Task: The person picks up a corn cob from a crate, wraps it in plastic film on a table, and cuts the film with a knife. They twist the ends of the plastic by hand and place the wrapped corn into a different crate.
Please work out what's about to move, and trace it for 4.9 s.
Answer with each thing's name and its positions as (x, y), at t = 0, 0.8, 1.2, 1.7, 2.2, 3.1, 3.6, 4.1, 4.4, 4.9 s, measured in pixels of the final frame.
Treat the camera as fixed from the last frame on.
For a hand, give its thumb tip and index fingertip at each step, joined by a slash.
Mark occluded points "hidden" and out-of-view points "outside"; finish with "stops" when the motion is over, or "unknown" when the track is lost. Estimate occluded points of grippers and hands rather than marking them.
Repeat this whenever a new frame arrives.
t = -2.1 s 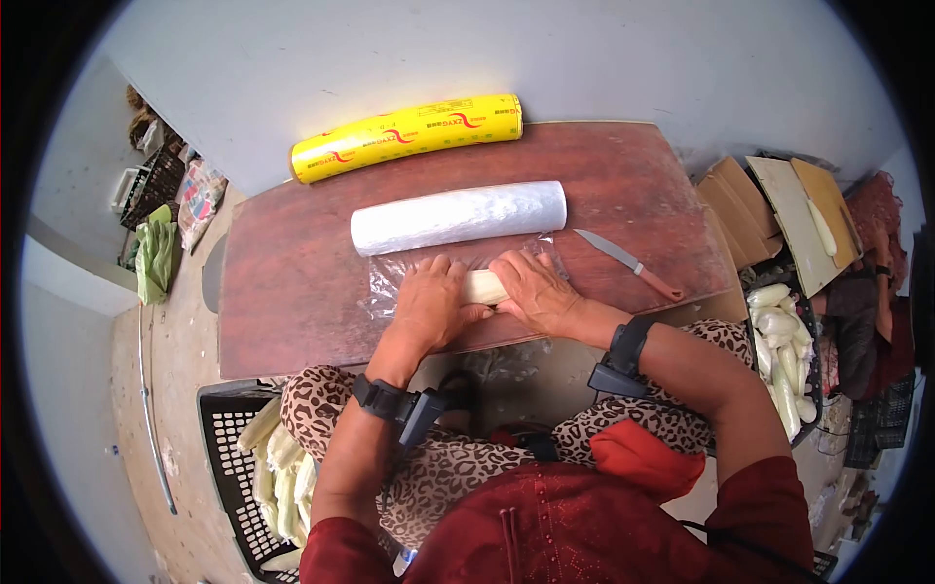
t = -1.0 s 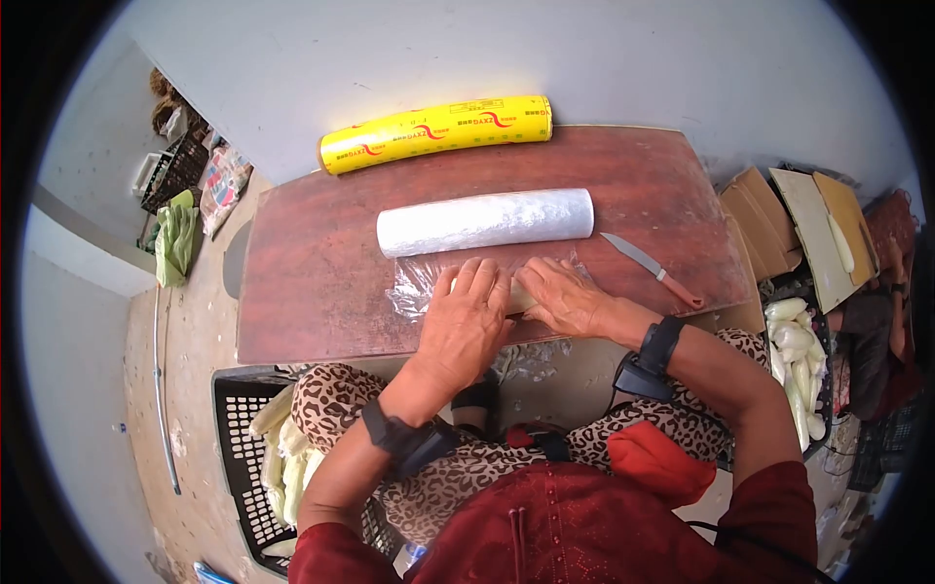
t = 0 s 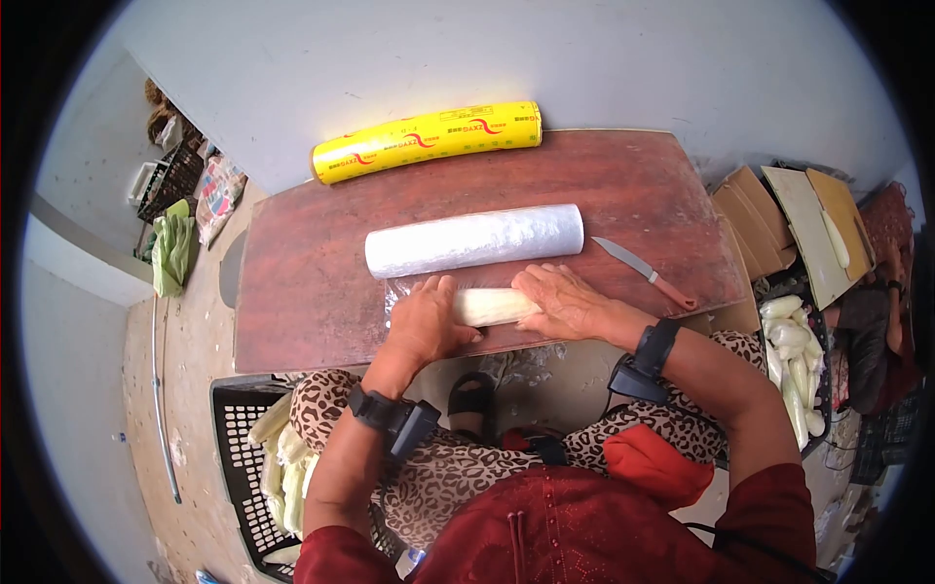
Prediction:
white roll of clear plastic film: (475, 238) (475, 238) (475, 238) (475, 238) (472, 238) (470, 208) (467, 216) stops
left hand: (474, 337)/(450, 288) (400, 331)/(380, 287) (499, 333)/(472, 291) (493, 331)/(473, 289) (495, 332)/(473, 289) (493, 323)/(479, 288) (491, 320)/(478, 276) (475, 324)/(463, 284) (465, 330)/(456, 287) (454, 337)/(443, 293)
right hand: (526, 326)/(522, 292) (524, 319)/(521, 291) (526, 324)/(527, 294) (585, 303)/(587, 289) (519, 261)/(516, 253) (502, 216)/(495, 189) (486, 293)/(491, 262) (505, 322)/(496, 285) stops

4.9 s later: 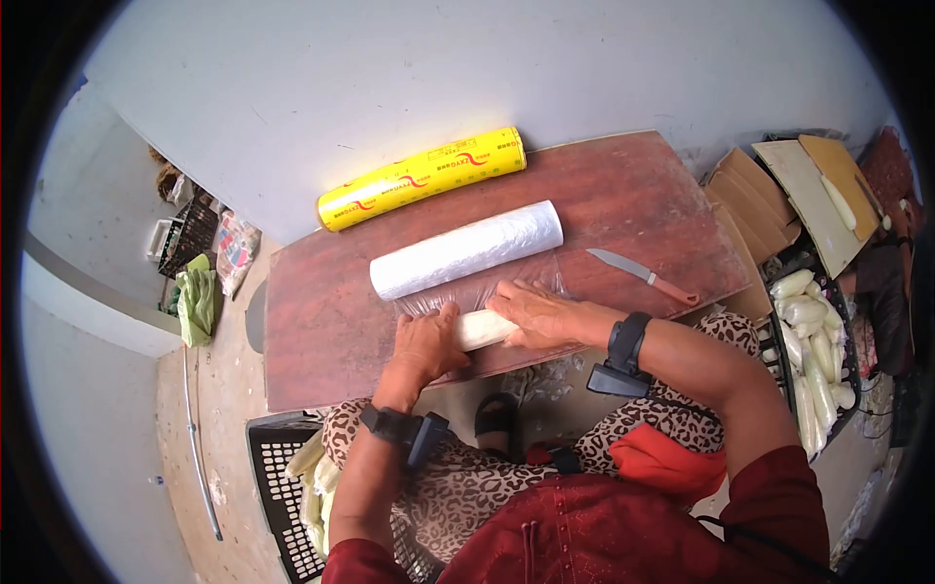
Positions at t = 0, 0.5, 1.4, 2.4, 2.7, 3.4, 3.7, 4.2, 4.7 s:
knife with a pinkish-red handle: (647, 277) (647, 277) (647, 277) (645, 276) (648, 275) (476, 276) (457, 292) (448, 298) (535, 277)
left hand: (465, 362)/(450, 322) (427, 363)/(416, 340) (492, 345)/(479, 302) (491, 343)/(480, 305) (489, 343)/(478, 304) (485, 343)/(471, 302) stops
right hand: (510, 344)/(499, 314) (522, 341)/(501, 311) (549, 323)/(541, 301) (657, 287)/(666, 272) (663, 281)/(670, 276) (491, 275)/(494, 271) (474, 290)/(475, 287) (467, 297)/(466, 294) (553, 277)/(552, 275)

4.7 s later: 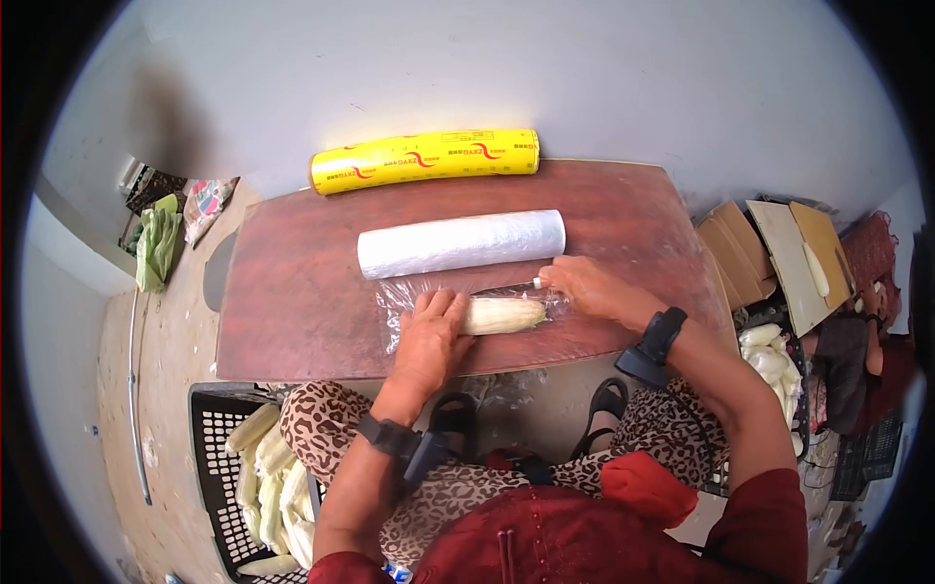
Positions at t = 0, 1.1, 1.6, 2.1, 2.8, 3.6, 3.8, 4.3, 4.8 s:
peeled corn cob: (486, 314) (495, 317) (484, 323) (486, 330) (484, 348) (481, 358) (480, 366) (510, 369) (536, 355)
knife with a pinkish-red handle: (532, 283) (643, 287) stops
left hand: (467, 340)/(466, 297) (467, 341)/(469, 297) (472, 357)/(461, 305) (470, 356)/(462, 316) (471, 375)/(463, 331) (481, 377)/(466, 344) (485, 382)/(474, 355) (500, 409)/(494, 358) (495, 386)/(509, 327)
right hand: (551, 286)/(549, 284) (537, 339)/(530, 301) (515, 334)/(506, 313) (476, 263)/(461, 219) (463, 244)/(455, 207) (506, 383)/(484, 337) (514, 381)/(494, 341) (540, 387)/(536, 363) (577, 384)/(564, 356)

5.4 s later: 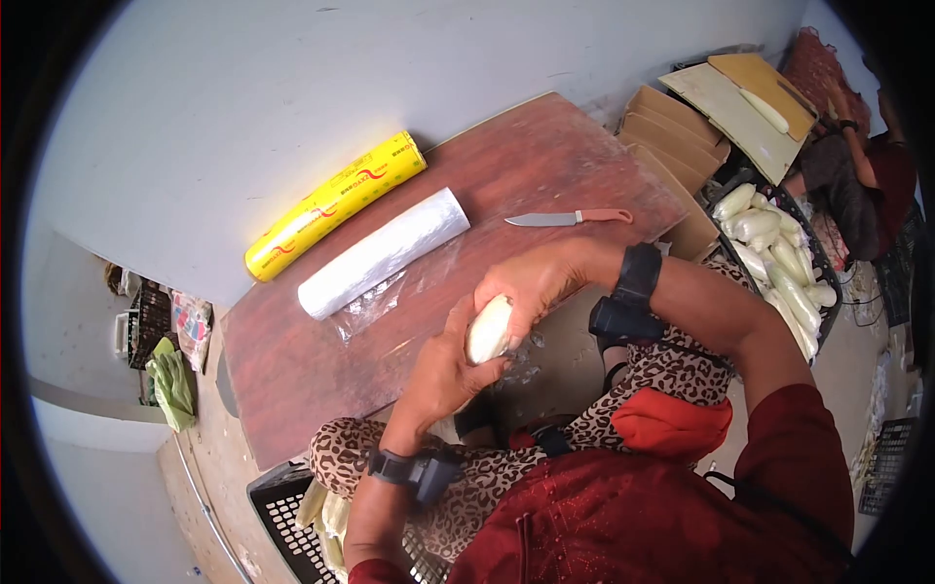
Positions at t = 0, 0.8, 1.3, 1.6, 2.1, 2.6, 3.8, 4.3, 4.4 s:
peeled corn cob: (488, 333) (474, 360) (471, 367) (467, 367) (467, 370) (467, 367) (480, 364) stops
left hand: (507, 365)/(479, 304) (500, 360)/(487, 308) (489, 364)/(490, 315) (482, 361)/(486, 311) (481, 361)/(490, 317) (479, 357)/(490, 314) (484, 354)/(492, 321) (494, 366)/(493, 316) (495, 358)/(492, 315)
right hand: (517, 343)/(496, 333) (490, 274)/(495, 274) (494, 204)/(497, 203) (491, 278)/(464, 250) (478, 282)/(467, 271) (473, 247)/(477, 249) (481, 270)/(471, 264) (487, 267)/(475, 263) (489, 266)/(475, 261)

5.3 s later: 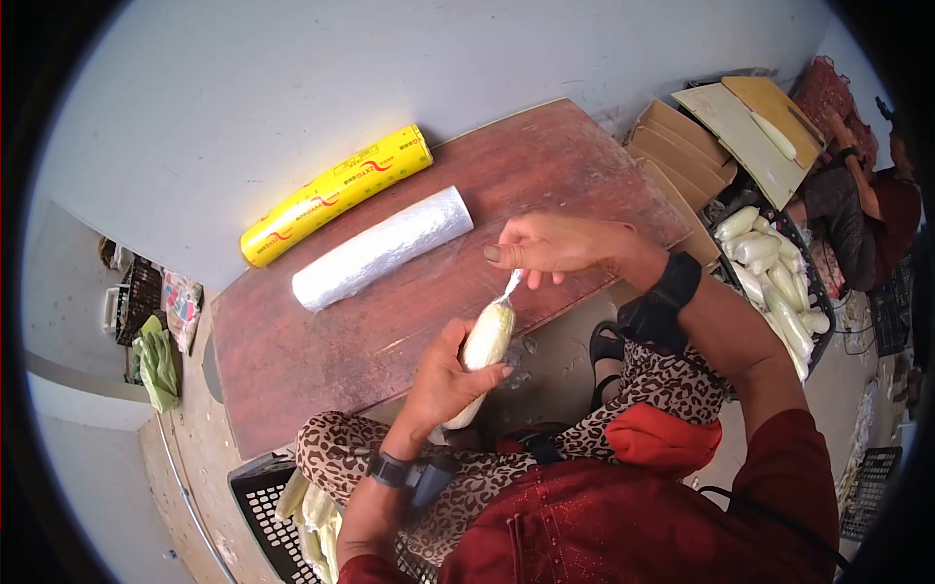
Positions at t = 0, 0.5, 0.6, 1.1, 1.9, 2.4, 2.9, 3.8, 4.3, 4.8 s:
left hand: (509, 370)/(491, 333) (492, 368)/(468, 327) (494, 366)/(471, 327) (495, 361)/(490, 328) (492, 367)/(476, 315) (493, 356)/(486, 319) (481, 362)/(496, 330) (490, 363)/(492, 322) (480, 355)/(494, 331) (477, 350)/(492, 326)
right hand: (487, 255)/(512, 264) (506, 279)/(519, 292) (507, 279)/(514, 286) (503, 279)/(504, 275) (502, 280)/(509, 293) (501, 286)/(500, 280) (496, 282)/(494, 285) (500, 277)/(497, 278) stops

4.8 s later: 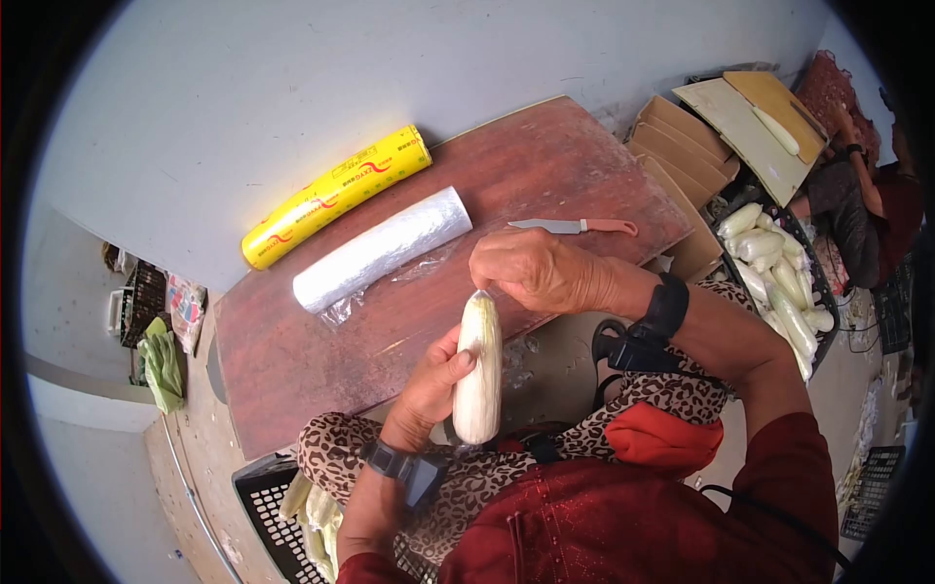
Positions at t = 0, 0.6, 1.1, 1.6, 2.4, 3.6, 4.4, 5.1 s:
peeled corn cob: (478, 368) (477, 368) (452, 376) (459, 376) (464, 375) (468, 388) (453, 361) (436, 365)
left hand: (473, 353)/(490, 328) (475, 355)/(490, 328) (433, 343)/(470, 295) (455, 351)/(471, 294) (446, 327)/(486, 314) (459, 341)/(496, 332) (419, 309)/(438, 289) (397, 328)/(411, 290)
right hand: (494, 281)/(493, 280) (491, 284)/(487, 283) (487, 282)/(481, 281) (480, 267)/(472, 223) (487, 288)/(485, 287) (488, 316)/(479, 303) (474, 307)/(427, 284) (456, 327)/(398, 294)

